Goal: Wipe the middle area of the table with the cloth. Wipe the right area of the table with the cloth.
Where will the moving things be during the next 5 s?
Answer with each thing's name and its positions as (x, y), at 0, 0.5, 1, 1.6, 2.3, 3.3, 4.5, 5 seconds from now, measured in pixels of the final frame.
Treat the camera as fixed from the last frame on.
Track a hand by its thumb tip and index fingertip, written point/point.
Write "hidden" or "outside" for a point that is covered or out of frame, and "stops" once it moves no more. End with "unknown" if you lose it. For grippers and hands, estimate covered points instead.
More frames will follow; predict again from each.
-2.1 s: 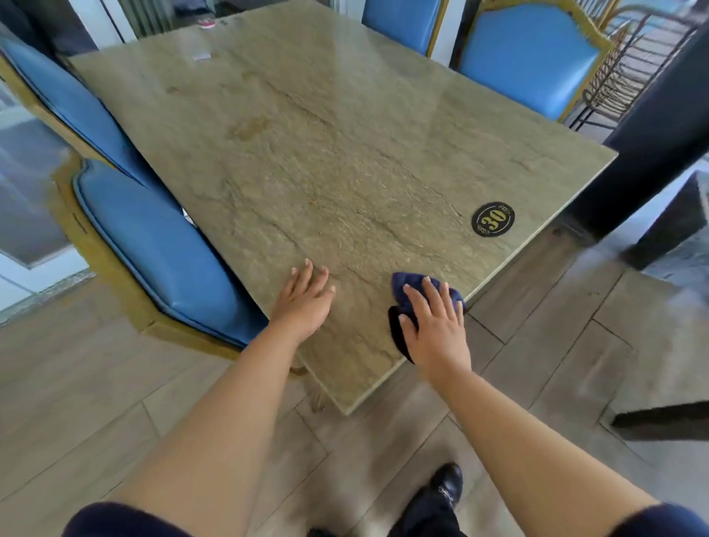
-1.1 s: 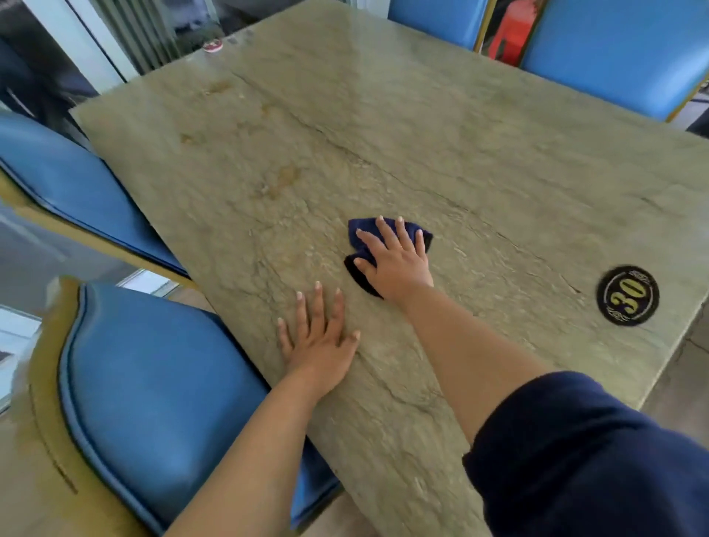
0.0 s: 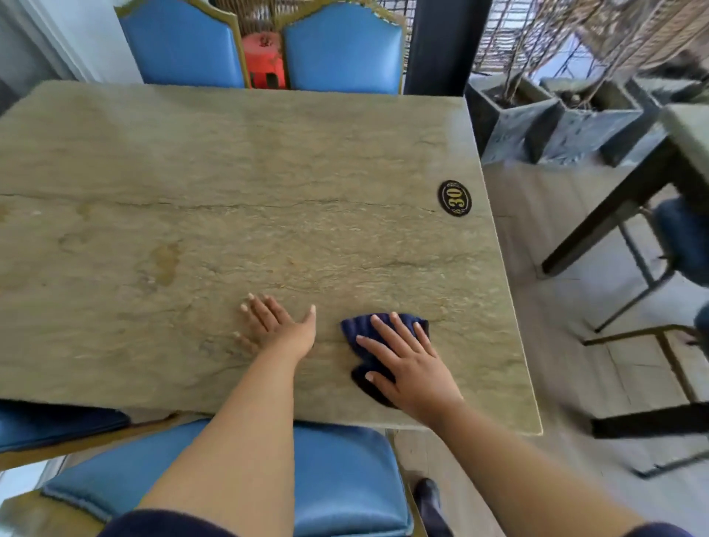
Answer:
dark blue cloth: (383, 352) (372, 361) (294, 284) (271, 228) (151, 240) (135, 251) (62, 204) (71, 236)
left hand: (313, 306)/(266, 297) (304, 311)/(265, 294) (225, 286)/(216, 258) (189, 269)/(189, 247) (107, 281)/(111, 265) (60, 264)/(76, 254) (31, 246)/(17, 231) (12, 238)/(8, 223)
right hand: (369, 369)/(365, 333) (352, 385)/(353, 339) (261, 287)/(285, 256) (248, 229)/(267, 206) (131, 247)/(132, 227) (108, 256)/(118, 231) (35, 207)/(45, 188) (87, 218)/(89, 201)

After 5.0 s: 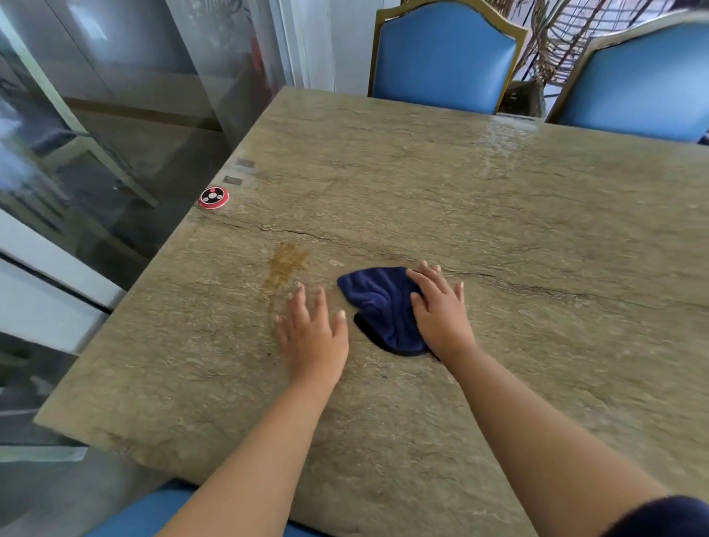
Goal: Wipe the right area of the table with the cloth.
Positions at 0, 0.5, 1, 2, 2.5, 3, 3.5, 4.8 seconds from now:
dark blue cloth: (388, 308) (337, 262) (301, 265) (222, 296) (255, 334) (263, 285) (208, 266) (167, 411)
left hand: (341, 308)/(322, 282) (349, 259)/(345, 237) (298, 275)/(316, 250) (215, 311)/(239, 282) (255, 347)/(274, 313) (164, 366)/(140, 327) (166, 370)/(144, 328) (123, 370)/(145, 337)
right hand: (416, 291)/(410, 266) (435, 307)/(426, 267) (367, 311)/(369, 271) (300, 295)/(304, 257) (301, 326)/(302, 291) (215, 281)/(253, 257) (198, 272)/(191, 254) (149, 449)/(140, 411)

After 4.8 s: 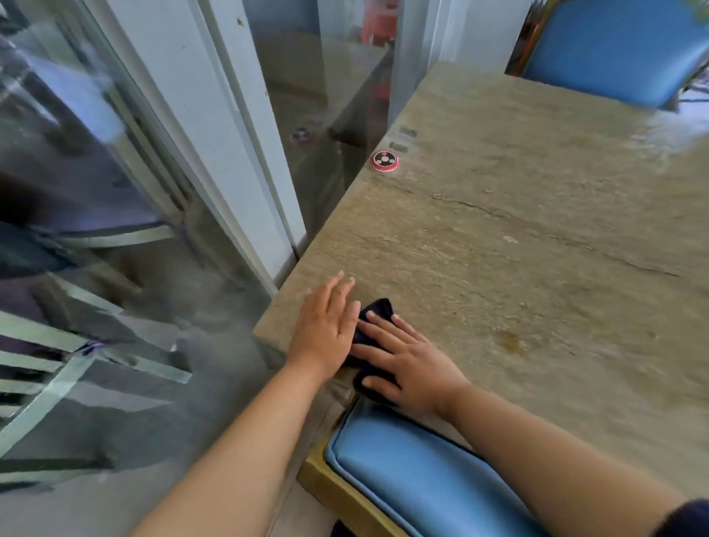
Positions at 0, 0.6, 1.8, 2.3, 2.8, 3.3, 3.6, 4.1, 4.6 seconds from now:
dark blue cloth: (374, 345) (444, 351) (568, 372) (675, 392) outside outside (706, 513) (595, 442) outside
left hand: (355, 301)/(352, 278) (423, 304)/(422, 283) (533, 322)/(536, 302) (540, 323)/(526, 298) (619, 352)/(597, 318) (628, 355)/(598, 316) (597, 356)/(598, 327) (587, 357)/(593, 338) (674, 403)/(674, 365)
right hand: (363, 375)/(348, 341) (428, 381)/(427, 335) (550, 389)/(543, 354) (656, 393)/(671, 375) outside (699, 437)/(705, 405) (704, 512)/outside (581, 459)/(578, 410) outside

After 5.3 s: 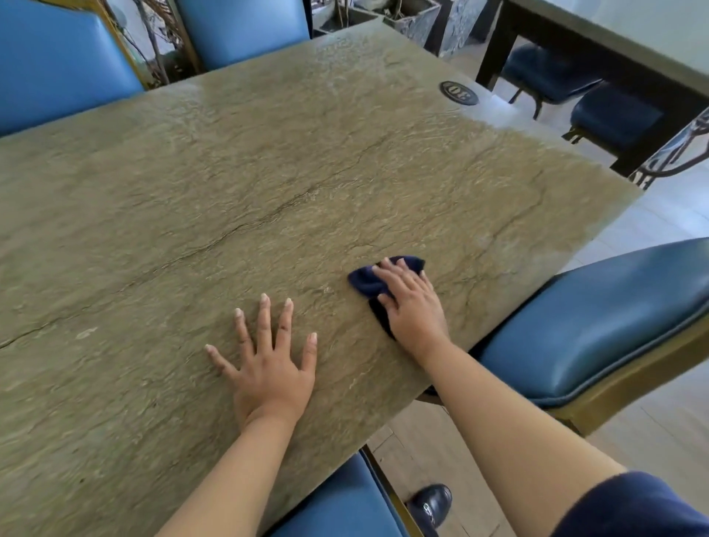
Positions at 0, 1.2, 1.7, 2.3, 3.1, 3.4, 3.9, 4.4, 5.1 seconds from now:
dark blue cloth: (387, 288) (414, 274) (370, 285) (369, 291) (390, 299) (394, 296) (454, 257) (476, 232) (509, 230)
left hand: (310, 335)/(282, 300) (293, 335)/(283, 300) (294, 335)/(285, 303) (295, 330)/(283, 299) (420, 291)/(394, 271) (426, 300)/(407, 270) (473, 264)/(471, 235) (494, 241)/(493, 216) (449, 226)/(421, 210)
right hand: (382, 289)/(376, 263) (393, 276)/(407, 248) (360, 299)/(356, 267) (364, 312)/(337, 284) (441, 249)/(421, 219) (449, 245)/(421, 218) (507, 213)/(481, 197) (530, 194)/(504, 182) (507, 254)/(474, 222)

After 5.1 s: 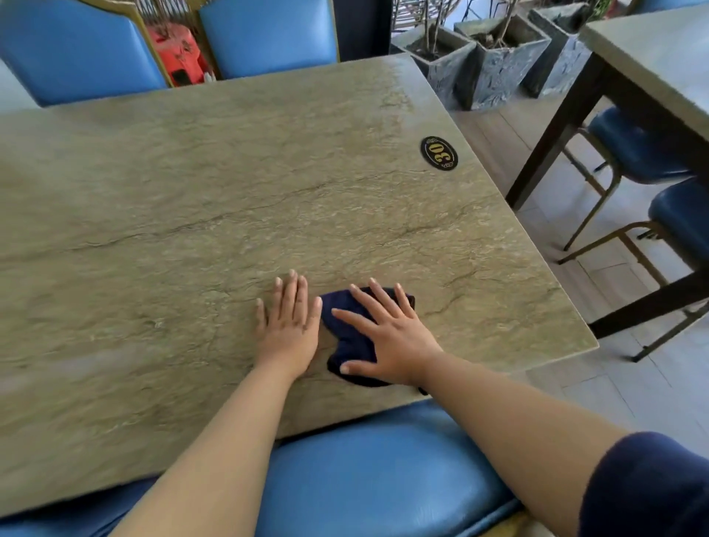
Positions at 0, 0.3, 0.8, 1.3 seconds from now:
dark blue cloth: (368, 332) (391, 299) (409, 343) (476, 358)
left hand: (312, 302)/(297, 275) (310, 298)/(297, 273) (319, 301)/(301, 274) (349, 329)/(328, 302)
right hand: (343, 359)/(337, 308) (364, 303)/(367, 267) (403, 368)/(380, 325) (492, 363)/(459, 339)

